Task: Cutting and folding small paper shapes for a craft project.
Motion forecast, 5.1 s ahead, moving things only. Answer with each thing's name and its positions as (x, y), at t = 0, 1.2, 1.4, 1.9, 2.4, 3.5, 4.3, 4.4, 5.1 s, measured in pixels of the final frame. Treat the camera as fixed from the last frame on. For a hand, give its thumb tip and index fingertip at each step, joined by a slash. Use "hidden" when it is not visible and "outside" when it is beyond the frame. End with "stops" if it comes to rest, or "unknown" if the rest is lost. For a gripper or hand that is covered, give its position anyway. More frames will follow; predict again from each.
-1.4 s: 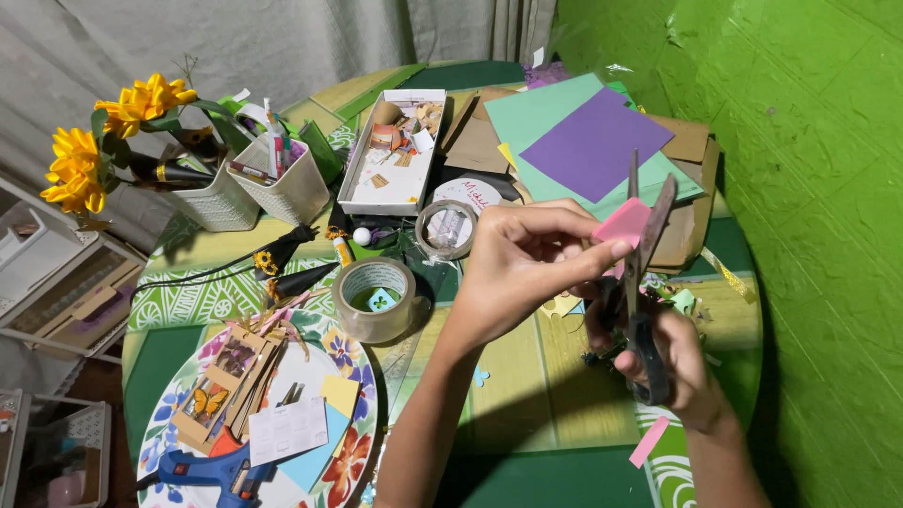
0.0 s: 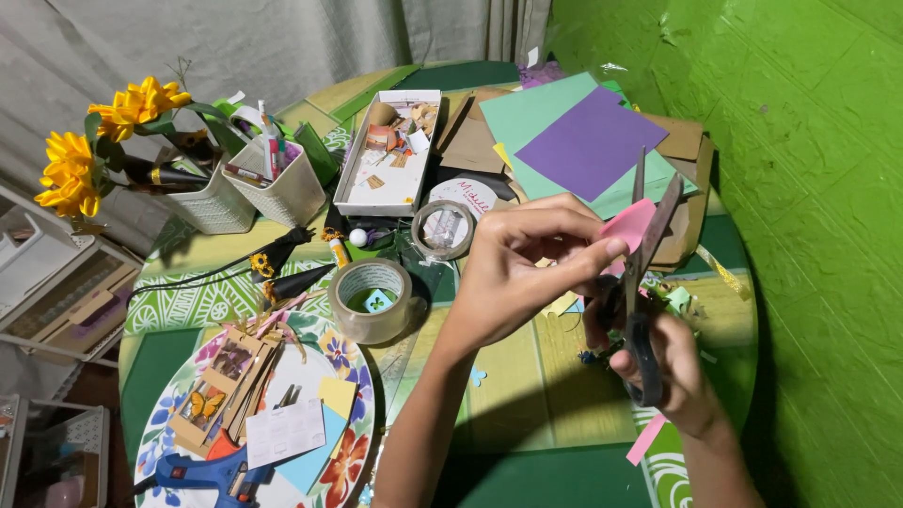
black-handled scissors: (632, 289) (637, 290) (636, 289) (627, 312) (645, 285) (647, 286) (651, 288) (646, 287) (634, 302)
pink paper butterfly cutout: (625, 231) (633, 238) (635, 240) (609, 262) (650, 235) (656, 236) (659, 236) (662, 235) (623, 254)
left hand: (620, 253)/(616, 257) (624, 243)/(627, 254) (627, 245)/(630, 258) (609, 272)/(611, 276) (644, 249)/(645, 258) (648, 251)/(650, 250) (657, 282)/(654, 247) (655, 262)/(658, 244) (624, 264)/(626, 266)
right hand: (618, 363)/(603, 321) (617, 364)/(607, 322) (618, 362)/(592, 314) (636, 346)/(596, 319) (624, 362)/(613, 317) (617, 365)/(596, 313) (633, 372)/(614, 303) (625, 363)/(609, 305) (633, 390)/(599, 318)

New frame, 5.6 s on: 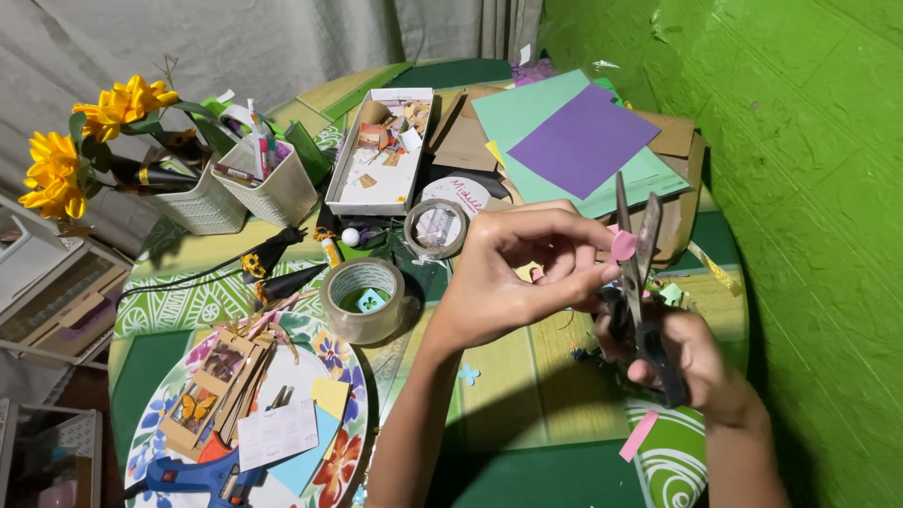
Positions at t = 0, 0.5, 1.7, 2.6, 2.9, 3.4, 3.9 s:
black-handled scissors: (634, 294) (629, 294) (623, 305) (688, 285) (776, 237) (772, 246) (750, 264)
pink paper butterfly cutout: (622, 246) (624, 242) (606, 256) (608, 258) (622, 266) (632, 257) (630, 260)
left hand: (617, 270)/(626, 246) (620, 251)/(624, 254) (607, 259)/(597, 275) (606, 264)/(616, 263) (611, 268)/(622, 271) (631, 261)/(625, 264) (630, 264)/(633, 266)
right hand: (631, 374)/(598, 323) (615, 368)/(593, 301) (618, 371)/(596, 323) (638, 348)/(624, 302) (644, 277)/(656, 259) (632, 270)/(647, 256) (620, 274)/(644, 253)

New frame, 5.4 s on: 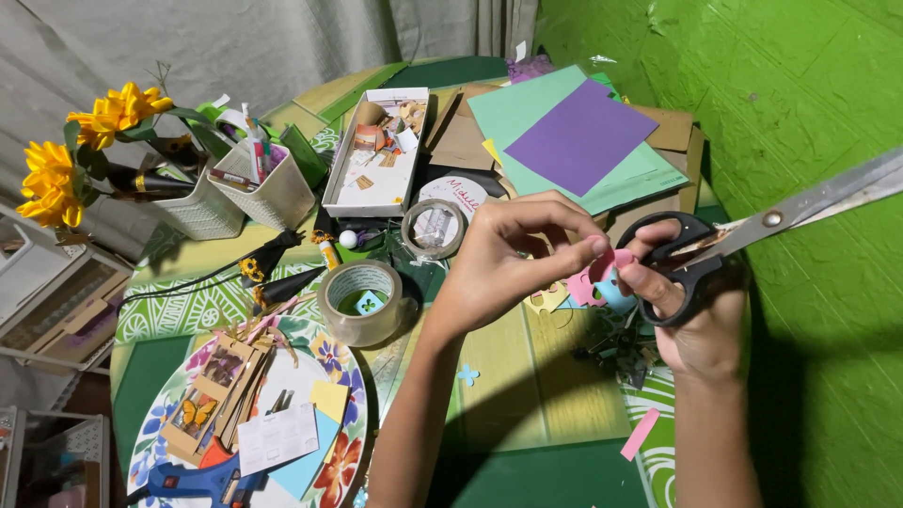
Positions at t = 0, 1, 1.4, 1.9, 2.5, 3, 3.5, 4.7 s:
black-handled scissors: (755, 227) (695, 219) (697, 218) (511, 296) (508, 274) (500, 282) (499, 282) (686, 204)
pink paper butterfly cutout: (610, 262) (583, 273) (585, 283) (479, 331) (463, 386) stops
small pink paper offcut: hidden (505, 295) (505, 295) (505, 295) (505, 295) (505, 295) (505, 295) (581, 243)
left hand: (604, 248)/(606, 252) (568, 266)/(567, 237) (564, 274)/(574, 282) (458, 189)/(463, 213) (460, 200)/(464, 225) (462, 197)/(466, 222) (466, 197)/(469, 225) (561, 237)/(562, 245)
right hand: (627, 268)/(643, 239) (611, 264)/(619, 238) (590, 270)/(608, 232) (493, 310)/(487, 311) (511, 293)/(506, 287) (519, 283)/(511, 276) (519, 288)/(507, 276) (588, 245)/(607, 230)

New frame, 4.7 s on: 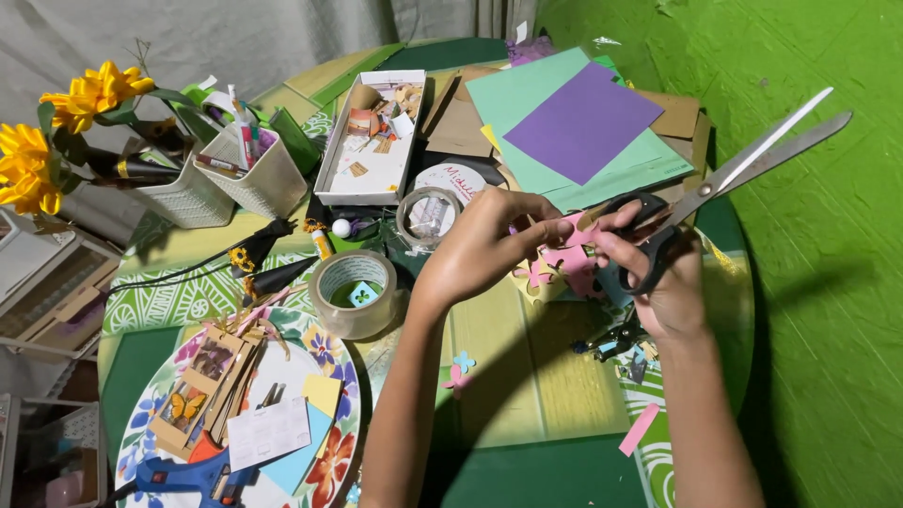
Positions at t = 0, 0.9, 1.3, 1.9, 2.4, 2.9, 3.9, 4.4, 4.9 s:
black-handled scissors: (698, 195) (715, 195) (733, 189) (719, 227) (716, 229) (733, 217) (751, 297) (756, 305) (633, 215)
small pink paper offcut: (583, 234) (593, 230) (612, 217) (614, 227) (616, 229) (610, 223) (626, 256) (628, 260) (596, 235)
left hand: (564, 229)/(565, 238) (584, 219)/(593, 211) (592, 220)/(598, 198) (590, 238)/(603, 215) (613, 236)/(617, 206) (583, 236)/(598, 214) (612, 251)/(624, 234) (611, 259)/(622, 230) (563, 187)/(561, 174)
right hand: (593, 237)/(613, 222) (612, 228)/(633, 220) (654, 222)/(624, 197) (601, 231)/(616, 221) (594, 239)/(609, 223) (619, 227)/(627, 223) (621, 263)/(631, 242) (634, 263)/(638, 247) (598, 242)/(606, 236)

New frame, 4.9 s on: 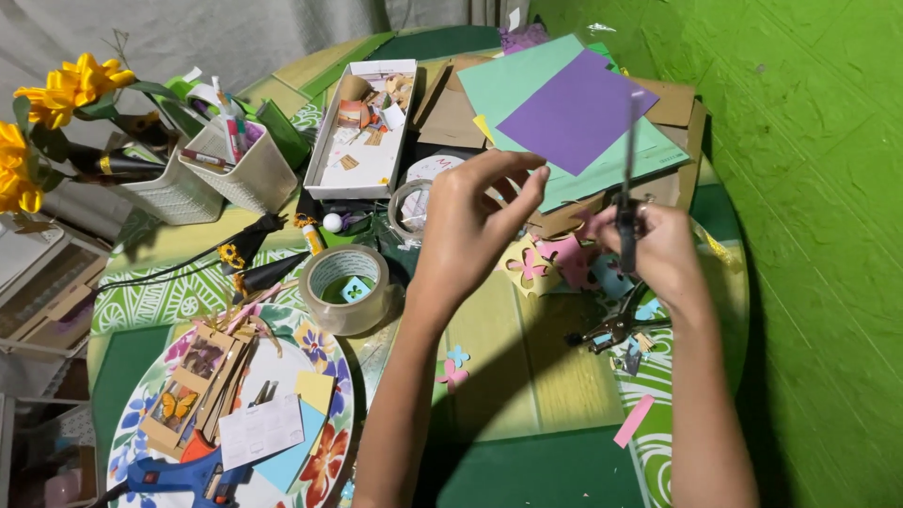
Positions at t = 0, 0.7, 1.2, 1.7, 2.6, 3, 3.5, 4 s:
black-handled scissors: (626, 205) (576, 213) (577, 189) (601, 178) (585, 254) (596, 397) (619, 388) (660, 340)
yellow sticky note pad: (315, 389) (315, 389) (314, 387) (305, 367) (501, 351) (519, 386) (518, 390) (519, 427)
single yellow paper sheet: hidden hidden hidden hidden hidden hidden (539, 374) (565, 374)
left hand: (552, 176)/(551, 163) (622, 180)/(618, 164) (332, 406)/(291, 376) (333, 376)/(291, 324) (479, 288)/(549, 339) (507, 336)/(536, 338) (512, 335)/(552, 341) (527, 384)/(571, 365)
right hand: (591, 232)/(599, 227) (561, 240)/(571, 228) (569, 228)/(578, 210) (569, 220)/(563, 199) (527, 307)/(540, 280) (551, 446)/(557, 392) (559, 398)/(581, 392) (579, 400)/(600, 370)

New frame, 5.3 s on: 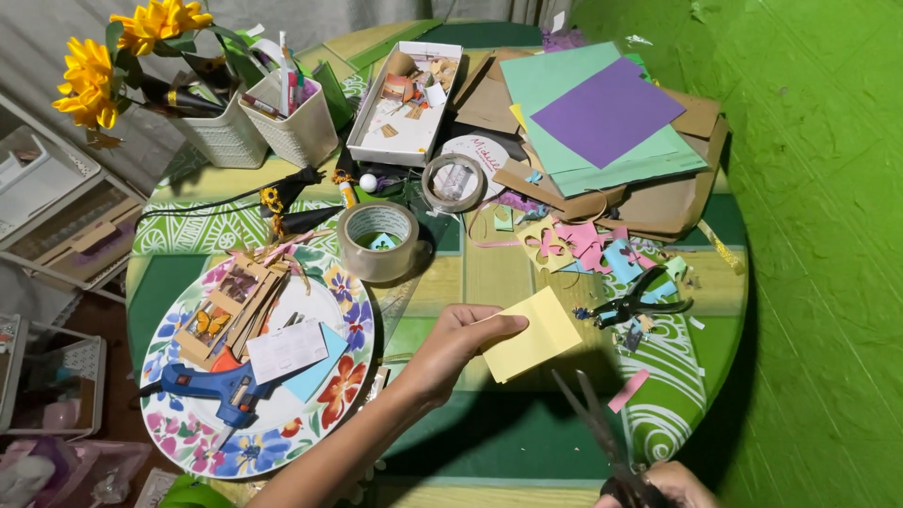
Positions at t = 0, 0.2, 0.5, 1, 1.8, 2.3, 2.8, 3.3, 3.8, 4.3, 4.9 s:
black-handled scissors: (615, 456) (611, 455) (617, 449) (621, 447) (618, 448) (616, 448) (613, 442) (618, 422) (580, 353) (555, 335) (555, 335)
yellow sticky note pad: (531, 337) (529, 345) (527, 356) (536, 360) (542, 368) (546, 378) (554, 387) (460, 346) (359, 281) (296, 314) (296, 314)
single yellow paper sheet: (543, 330) (543, 339) (541, 350) (551, 353) (557, 361) (561, 369) (567, 381) (470, 335) (371, 272) (567, 177) (573, 174)
left hand: (527, 321)/(487, 349) (526, 329)/(513, 359) (532, 340)/(514, 369) (549, 371)/(537, 376) (556, 380)/(527, 387) (562, 394)/(538, 399) (570, 405)/(548, 407) (461, 359)/(458, 348) (373, 287)/(365, 277) (579, 179)/(575, 187) (526, 171)/(548, 153)
right hand: outside/(598, 506) outside/(597, 505) outside/(606, 505) outside outside outside/(609, 504) (613, 507)/(604, 489) (643, 446)/(615, 446) (609, 390)/(602, 368) (619, 228)/(614, 189) (606, 163)/(596, 142)

